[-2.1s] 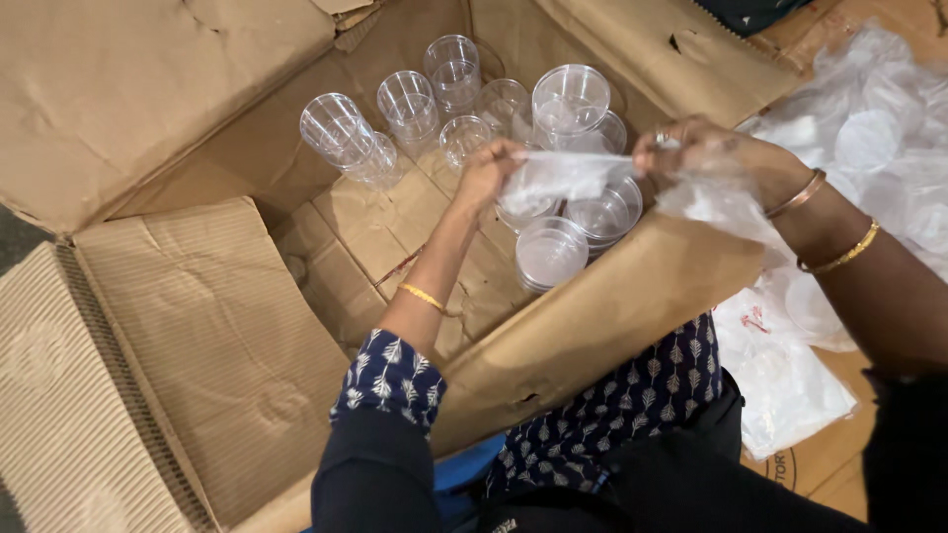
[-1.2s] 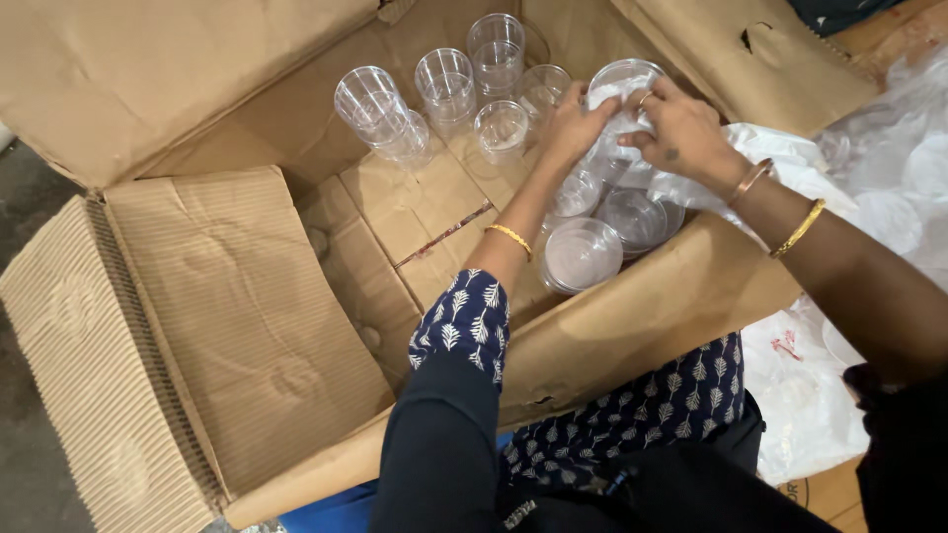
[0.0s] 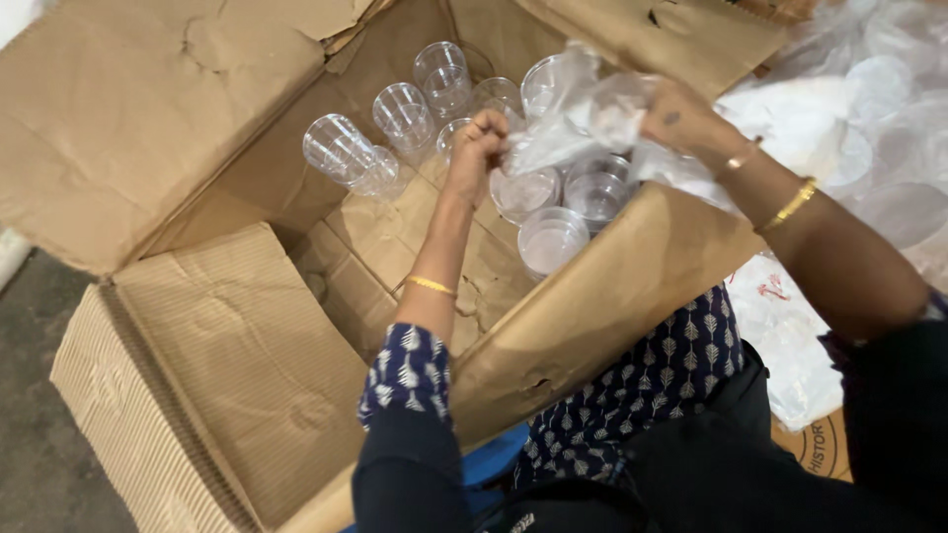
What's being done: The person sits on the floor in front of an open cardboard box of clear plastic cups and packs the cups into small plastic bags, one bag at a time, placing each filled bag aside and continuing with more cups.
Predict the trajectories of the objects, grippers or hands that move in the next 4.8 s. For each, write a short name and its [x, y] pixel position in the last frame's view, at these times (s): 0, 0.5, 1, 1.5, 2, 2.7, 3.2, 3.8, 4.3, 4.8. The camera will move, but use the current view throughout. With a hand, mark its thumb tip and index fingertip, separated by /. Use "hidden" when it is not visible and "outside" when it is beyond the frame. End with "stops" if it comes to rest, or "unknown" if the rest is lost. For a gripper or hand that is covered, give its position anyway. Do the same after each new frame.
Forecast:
thin clear plastic bag: [570, 121] [573, 95] [555, 132] [629, 415] [609, 400] [596, 432] [610, 447] [610, 445] hidden hidden
bunch of spare plastic bags: [755, 133] [742, 106] [725, 171] [846, 373] [714, 441] [714, 363] [713, 365] [763, 423] [782, 356] [803, 280]
clear plastic cup: [551, 89] [554, 88] [551, 151] [644, 424] [619, 408] [598, 431] [612, 448] [616, 454] hidden hidden
left hand: [508, 131]/[506, 134] [522, 97]/[522, 91] [500, 128]/[533, 117] [619, 438]/[680, 365] [598, 362]/[597, 346] [579, 428]/[593, 392] [585, 411]/[581, 408] [558, 407]/[556, 401] [594, 391]/[581, 376] [647, 356]/[623, 317]
right hand: [622, 120]/[615, 104] [605, 106]/[615, 105] [636, 123]/[617, 92] [716, 293]/[693, 284] [647, 410]/[626, 352] [606, 433]/[580, 414] [613, 444]/[586, 415] [641, 432]/[643, 417] unknown

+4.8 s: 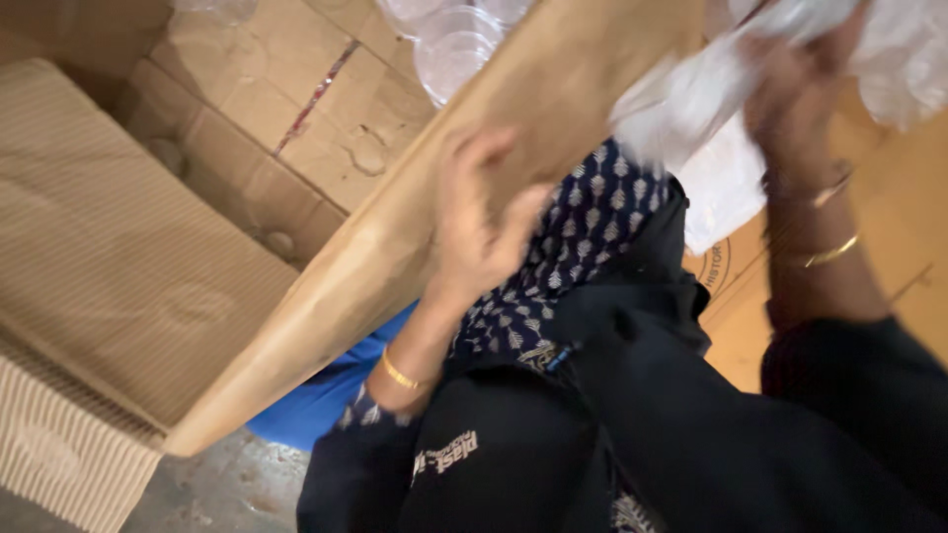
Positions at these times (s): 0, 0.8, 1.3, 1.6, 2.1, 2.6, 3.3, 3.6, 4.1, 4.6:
thin clear plastic bag: hidden [567, 170] [566, 190] [558, 186] [535, 197] [539, 177] [500, 181] outside outside [473, 77]
bunch of spare plastic bags: [704, 89] [611, 115] [609, 119] [600, 114] [580, 114] [580, 110] [622, 201] outside outside [596, 50]
clear plastic cup: outside outside outside outside outside outside outside outside outside [411, 9]
left hand: [536, 189]/[508, 145] [557, 156]/[520, 114] [529, 144]/[517, 126] [555, 168]/[520, 122] [475, 142]/[486, 140] [498, 125]/[505, 130] [410, 164]/[400, 129] outside outside [392, 60]/outside
right hand: [754, 28]/outside [552, 102]/[578, 97] [553, 112]/[569, 104] [553, 108]/[562, 114] [551, 86]/[544, 104] [538, 123]/[545, 116] [550, 116]/[588, 115] outside outside [545, 59]/[540, 21]

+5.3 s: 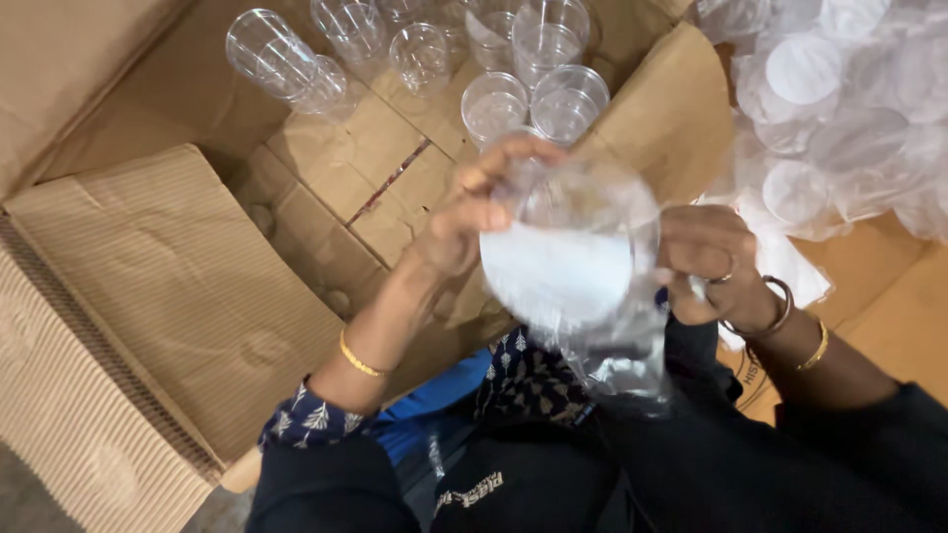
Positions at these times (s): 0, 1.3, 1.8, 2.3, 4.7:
bunch of spare plastic bags: [637, 355] outside outside outside outside
clear plastic cup: [422, 56] [420, 46] [419, 33] [496, 88] hidden
clear plastic cup: [551, 33] [497, 26] [523, 11] [598, 66] hidden
clear plastic cup: outside outside outside outside [403, 7]
left hand: [495, 224]/[561, 152] [455, 71]/[430, 18] [449, 75]/[410, 14] [452, 22]/[441, 4] [392, 33]/[366, 11]
right hand: [663, 254]/[671, 248] [494, 47]/outside [535, 48]/outside [527, 11]/outside [430, 40]/[437, 5]

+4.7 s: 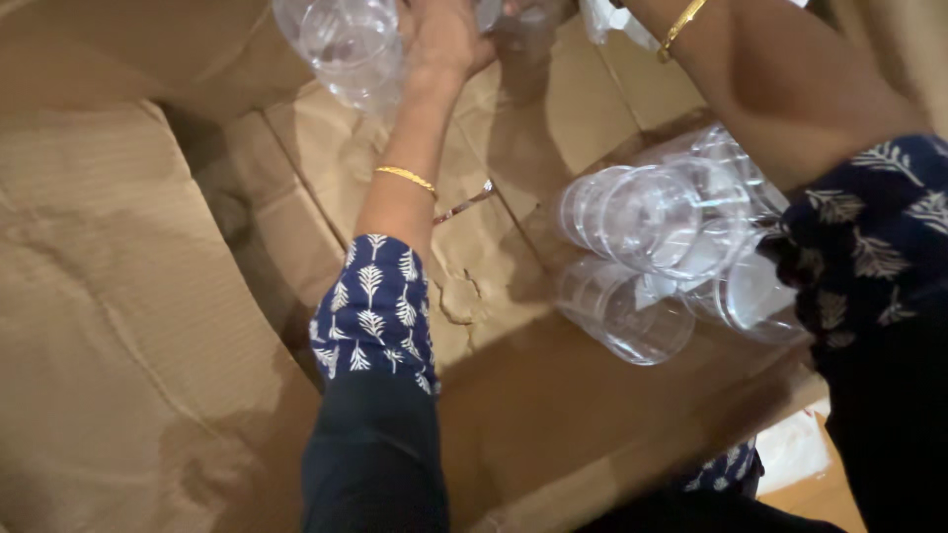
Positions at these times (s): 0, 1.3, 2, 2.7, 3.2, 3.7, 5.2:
bunch of spare plastic bags: [615, 18] outside [836, 123] [920, 119] outside outside hidden
clear plastic cup: [452, 18] [676, 379] [668, 351] stops
clear plastic cup: [526, 18] [827, 183] [803, 172] [803, 172] [803, 172] hidden hidden
clear plastic cup: hidden [493, 121] [470, 85] [477, 124] [496, 129] [754, 242] hidden
clear plastic cup: hidden [545, 14] [545, 14] [633, 21] [713, 27] [870, 161] hidden
clear plastic cup: [338, 30] [338, 30] [338, 30] [338, 30] [338, 30] [338, 30] [724, 104]
clear plastic cup: [342, 50] [342, 50] [342, 50] [342, 50] [342, 50] [342, 50] [436, 94]
left hand: [495, 42]/outside [596, 403]/[689, 357] [502, 115]/[486, 37] [501, 170]/[494, 93] [519, 180]/[474, 67] [717, 276]/[783, 162] [483, 204]/[382, 96]
right hand: [553, 85]/[572, 37] [836, 394]/[814, 214] [698, 52]/[648, 20] unknown

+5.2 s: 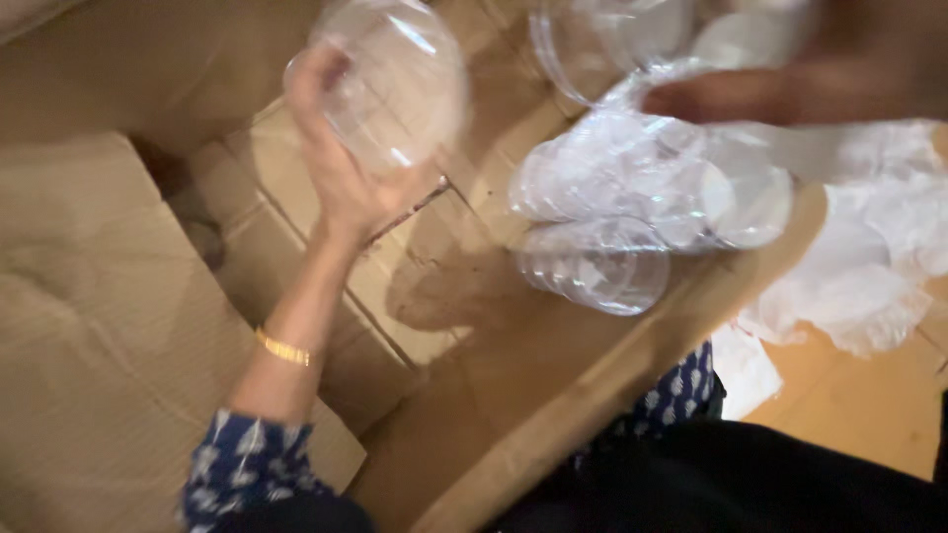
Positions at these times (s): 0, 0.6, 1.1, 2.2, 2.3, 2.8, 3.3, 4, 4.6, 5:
thin clear plastic bag: hidden hidden hidden [777, 415] [784, 428] [765, 463] [756, 472] [670, 432] outside [629, 279]
bunch of spare plastic bags: hidden outside [832, 363] [774, 509] [787, 515] outside outside [772, 479] outside [691, 347]
clear plastic cup: [615, 44] [805, 184] [815, 192] stops
clear plastic cup: [388, 86] [586, 232] [614, 246] hidden hidden hidden hidden hidden hidden hidden
clear plastic cup: [332, 94] [332, 94] [327, 79] [757, 293] stops
left hand: [444, 160]/[347, 70] [592, 279]/[579, 193] [371, 111]/[315, 39] [755, 388]/[796, 280] [770, 453]/[781, 347] [745, 437]/[757, 425] [751, 452]/[751, 435] [605, 442]/[608, 396] outside [583, 252]/[551, 210]
right hand: [697, 144]/[701, 108] [760, 243]/[808, 134] [807, 305]/[832, 278] [773, 354]/[800, 346] [758, 385]/[794, 369] [768, 391]/[784, 391] [807, 387]/[765, 387] [721, 413]/[778, 427] outside [694, 241]/[704, 224]

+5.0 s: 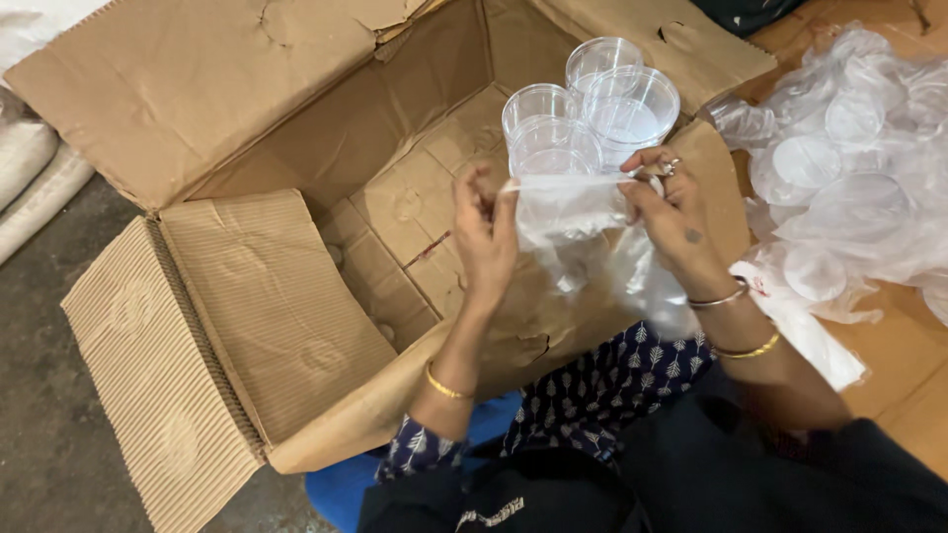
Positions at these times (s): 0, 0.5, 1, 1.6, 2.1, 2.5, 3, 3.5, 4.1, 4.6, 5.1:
thin clear plastic bag: [566, 219] [579, 253] [671, 350] [782, 244] hidden hidden hidden hidden hidden hidden hidden
thin clear plastic bag: hidden hidden hidden hidden [621, 295] [620, 307] [622, 293] [623, 322] [623, 322] [610, 338] [563, 253]
bunch of spare plastic bags: [652, 281] [629, 321] hidden hidden hidden hidden hidden hidden hidden hidden hidden
clear plastic cup: [555, 160] [576, 216] [693, 343] [797, 241] hidden hidden hidden hidden hidden hidden hidden
left hand: [506, 191]/[486, 170] [537, 231]/[514, 199] [636, 380]/[658, 343] [646, 334]/[617, 256] [612, 308]/[612, 286] [607, 321]/[608, 291] [589, 295]/[585, 290] [594, 297]/[585, 290] [613, 309]/[597, 292] [550, 289]/[549, 302] [508, 225]/[495, 212]
right hand: [626, 190]/[628, 175] [639, 220]/[623, 205] [681, 280]/[677, 278] [831, 211]/[840, 193] [701, 372]/[691, 334] [648, 323]/[637, 296] [635, 288]/[634, 264] [626, 284]/[648, 270] [622, 283]/[626, 278] [640, 282]/[661, 301] [618, 215]/[626, 212]

